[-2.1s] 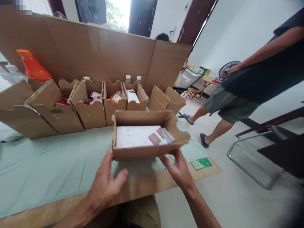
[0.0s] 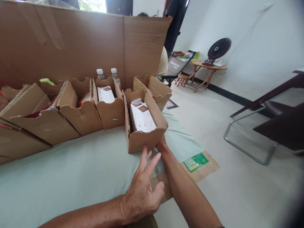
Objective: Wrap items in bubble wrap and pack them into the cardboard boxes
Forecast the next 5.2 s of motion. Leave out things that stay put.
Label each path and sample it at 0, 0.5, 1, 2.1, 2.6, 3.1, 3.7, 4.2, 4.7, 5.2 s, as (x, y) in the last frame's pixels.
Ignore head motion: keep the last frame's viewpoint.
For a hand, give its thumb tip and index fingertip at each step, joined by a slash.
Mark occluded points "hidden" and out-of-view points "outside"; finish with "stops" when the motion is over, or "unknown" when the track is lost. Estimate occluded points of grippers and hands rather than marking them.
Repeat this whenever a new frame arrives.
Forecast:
cardboard box with white carton: (143, 122) (140, 109) (136, 102) (135, 98) stops
cardboard box with white carton: (109, 103) (109, 103) (109, 103) (109, 103) (109, 103) (107, 102) (110, 124) (145, 163) (84, 163) (89, 143)
left hand: (157, 184)/(159, 155) (154, 156)/(156, 136) (145, 139)/(147, 127) (121, 149)/(124, 139) (99, 161)/(104, 153) (99, 162)/(104, 153) (95, 159)/(98, 147) (96, 176)/(99, 145) (50, 194)/(52, 181) (59, 179)/(59, 169)
right hand: (151, 121)/(146, 121) (161, 118)/(147, 119) (158, 118)/(146, 121) (142, 126)/(143, 119) (119, 119)/(121, 106) (113, 109)/(111, 103) (124, 135)/(124, 136) (190, 204)/(192, 170) (117, 181)/(121, 157) (115, 163)/(118, 153)

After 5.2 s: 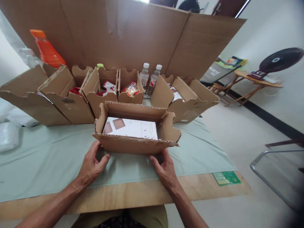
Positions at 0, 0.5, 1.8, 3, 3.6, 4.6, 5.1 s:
cardboard box with white carton: (135, 131) (136, 129) (120, 122) (116, 123) stops
bubble wrap strip: (8, 136) (8, 136) (8, 136) (78, 153) (111, 157) (129, 181) (136, 166)
left hand: (108, 153)/(107, 144) (108, 153)/(106, 138) (101, 147)/(90, 128) (57, 160)/(65, 163) (101, 163)/(105, 164) (123, 182)/(126, 161) (104, 170)/(105, 160)
right hand: (151, 155)/(153, 146) (164, 148)/(159, 122) (139, 150)/(140, 139) (136, 155)/(137, 149) (127, 158)/(125, 144) (145, 179)/(139, 181) (167, 158)/(166, 157)

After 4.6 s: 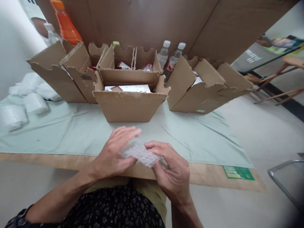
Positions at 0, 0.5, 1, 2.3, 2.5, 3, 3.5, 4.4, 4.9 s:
bubble wrap strip: (140, 153) (147, 144) (143, 143) (178, 158) (169, 156) (168, 155) (171, 156) (158, 151) (158, 153)
left hand: (134, 153)/(139, 136) (117, 143)/(118, 136) (132, 155)/(135, 142) (155, 133)/(164, 122) (146, 102)/(155, 99) (142, 87)/(154, 91) (154, 136)/(168, 132) (148, 163)/(151, 149) (146, 163)/(150, 157)
right hand: (156, 153)/(151, 153) (179, 141)/(178, 141) (139, 150)/(136, 139) (188, 172)/(193, 162) (185, 166)/(188, 157) (187, 166)/(185, 159) (187, 170)/(188, 158) (162, 178)/(158, 168) (166, 170)/(168, 162)

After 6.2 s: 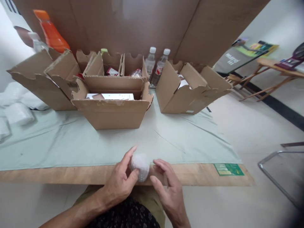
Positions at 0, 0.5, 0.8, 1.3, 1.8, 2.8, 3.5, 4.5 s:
cardboard box with white carton: (114, 104) (114, 104) (114, 104) (114, 104) (114, 104) (156, 135) (155, 117) (169, 94)
bubble wrap strip: (140, 166) (143, 157) (142, 78) (137, 96) (139, 98) (198, 144) (175, 96) (175, 75)
left hand: (138, 169)/(137, 147) (128, 170)/(128, 144) (125, 168)/(131, 157) (125, 167)/(132, 161) (88, 129)/(73, 112) (127, 170)/(118, 145) (143, 181)/(154, 158) (155, 142)/(162, 131)
right hand: (151, 175)/(152, 162) (154, 150)/(152, 140) (150, 73)/(153, 61) (141, 93)/(144, 97) (148, 112)/(151, 101) (180, 155)/(187, 146) (177, 109)/(174, 99) (193, 115)/(179, 111)

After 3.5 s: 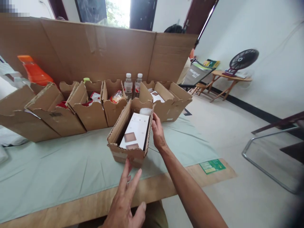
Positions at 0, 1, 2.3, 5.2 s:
cardboard box with white carton: (133, 132) (142, 110) (132, 96) (132, 96)
cardboard box with snack packets: (114, 101) (114, 101) (115, 107) (125, 121)
bubble wrap strip: (145, 112) (140, 95) (134, 89) (134, 89)
bubble wrap strip: outside outside outside (114, 177)
left hand: (135, 200)/(140, 171) (143, 155)/(148, 142) (116, 175)/(121, 161) (103, 185)/(105, 172)
right hand: (152, 121)/(151, 112) (168, 123)/(158, 122) (116, 118)/(114, 119) (152, 206)/(146, 197)

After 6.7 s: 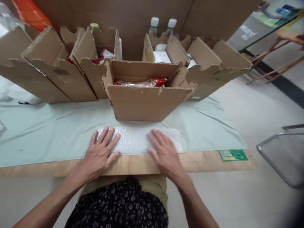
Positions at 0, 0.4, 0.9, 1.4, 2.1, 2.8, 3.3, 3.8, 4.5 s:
bubble wrap strip: (138, 139) (132, 140) (113, 157) (97, 157) (97, 132) (98, 136) (98, 137) (100, 141) (117, 152)
left hand: (117, 150)/(120, 136) (98, 142)/(93, 135) (76, 122)/(77, 113) (73, 173)/(93, 150) (90, 145)/(85, 129) (88, 152)/(90, 143) (90, 141)/(93, 135) (94, 139)/(93, 132) (112, 154)/(114, 149)
right hand: (149, 147)/(148, 135) (172, 137)/(173, 129) (141, 180)/(141, 157) (111, 185)/(107, 176) (112, 154)/(102, 151) (106, 157)/(100, 153) (104, 151)/(99, 145) (105, 149)/(101, 139) (119, 166)/(119, 145)

